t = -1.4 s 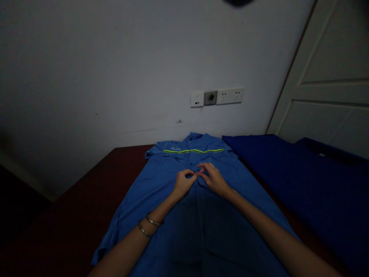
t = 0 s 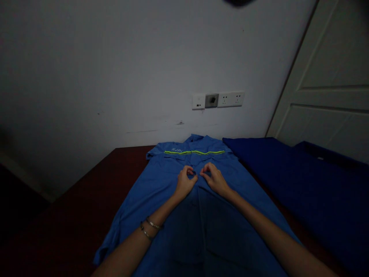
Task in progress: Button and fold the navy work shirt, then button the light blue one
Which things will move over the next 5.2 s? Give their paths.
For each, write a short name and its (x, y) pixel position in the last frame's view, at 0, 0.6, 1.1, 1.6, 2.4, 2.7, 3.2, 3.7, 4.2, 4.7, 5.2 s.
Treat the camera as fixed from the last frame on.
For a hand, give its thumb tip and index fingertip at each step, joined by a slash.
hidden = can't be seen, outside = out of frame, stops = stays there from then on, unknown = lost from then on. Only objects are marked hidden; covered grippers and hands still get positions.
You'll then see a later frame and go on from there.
left hand: (196, 176)/(196, 172) (199, 179)/(199, 175) (201, 179)/(199, 176) (198, 179)/(199, 176) (198, 178)/(198, 178) (198, 178)/(198, 178) (199, 178)/(198, 178) (198, 180)/(198, 177) (192, 190)/(194, 188) (192, 207)/(196, 203) (192, 206)/(193, 202)
right hand: (203, 174)/(203, 173) (203, 175)/(203, 174) (202, 174)/(204, 173) (202, 175)/(203, 174) (205, 174)/(203, 175) (202, 175)/(202, 175) (200, 176)/(200, 171) (200, 176)/(200, 171) (206, 172)/(201, 169) (207, 201)/(204, 201) (205, 200)/(203, 199)

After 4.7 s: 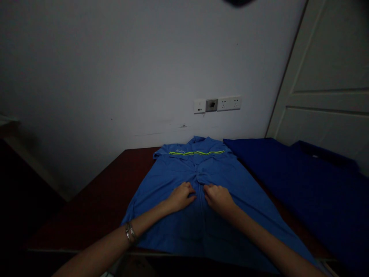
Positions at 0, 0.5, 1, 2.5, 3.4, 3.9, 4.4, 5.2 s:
left hand: (194, 198)/(197, 195) (194, 197)/(195, 194) (194, 197)/(196, 195) (200, 198)/(203, 196) (202, 193)/(202, 192) (202, 192)/(202, 192) (201, 193)/(201, 192) (200, 189)/(193, 187)
right hand: (207, 193)/(205, 193) (206, 192)/(204, 191) (209, 191)/(210, 195) (207, 191)/(205, 191) (205, 189)/(204, 190) (210, 192)/(202, 190) (205, 192)/(201, 187) (204, 196)/(199, 189)

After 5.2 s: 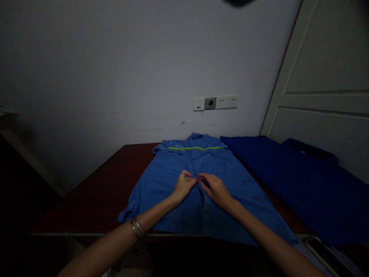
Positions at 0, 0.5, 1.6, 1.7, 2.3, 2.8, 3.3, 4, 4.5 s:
left hand: (199, 178)/(192, 177) (199, 179)/(191, 176) (197, 183)/(199, 181) (197, 184)/(199, 182) (198, 184)/(199, 186) (193, 191)/(194, 190) (199, 222)/(202, 213) (196, 207)/(200, 206) (199, 198)/(204, 197)
right hand: (202, 183)/(198, 177) (202, 183)/(199, 177) (202, 182)/(198, 182) (202, 183)/(198, 184) (202, 185)/(197, 186) (209, 191)/(204, 190) (209, 229)/(202, 212) (215, 198)/(211, 197) (209, 189)/(204, 186)

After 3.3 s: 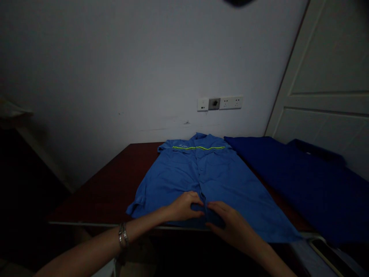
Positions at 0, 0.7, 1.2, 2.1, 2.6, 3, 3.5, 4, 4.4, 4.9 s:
left hand: (203, 216)/(205, 209) (200, 202)/(204, 201) (203, 193)/(208, 192) (201, 182)/(203, 183) (199, 178)/(197, 178) (200, 177)/(195, 177) (199, 173)/(198, 172) (202, 173)/(197, 172) stops
right hand: (212, 223)/(206, 207) (219, 194)/(214, 193) (212, 185)/(208, 182) (211, 181)/(210, 179) (204, 172)/(204, 170) (204, 170)/(203, 169) (204, 167)/(202, 165) (205, 169)/(205, 165) (207, 168)/(206, 165) (208, 171)/(206, 167)

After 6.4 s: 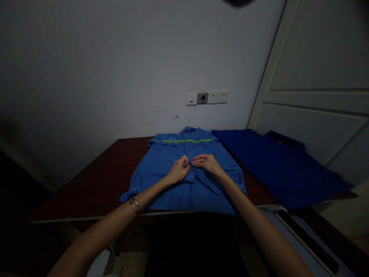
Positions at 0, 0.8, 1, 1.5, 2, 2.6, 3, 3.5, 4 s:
left hand: (190, 166)/(187, 166) (187, 164)/(184, 162) (190, 161)/(184, 160) (189, 162)/(183, 160) (188, 162)/(184, 159) (192, 165)/(193, 163) stops
right hand: (194, 165)/(193, 161) (192, 164)/(190, 158) (192, 164)/(191, 157) (192, 164)/(191, 159) (192, 164)/(188, 157) (193, 162)/(192, 153) (192, 161)/(191, 156) (192, 163)/(191, 162) (191, 162)/(190, 163)

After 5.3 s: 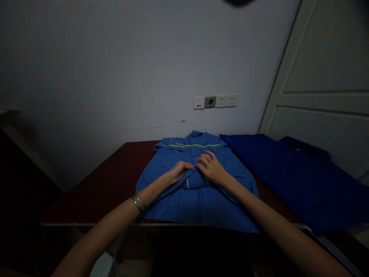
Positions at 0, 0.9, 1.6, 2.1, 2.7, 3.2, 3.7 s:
right hand: (199, 167)/(196, 167) (214, 188)/(208, 174) (268, 215)/(254, 200) (283, 221)/(283, 229) (238, 157)/(241, 160) (232, 155)/(231, 156) (235, 153)/(234, 155)

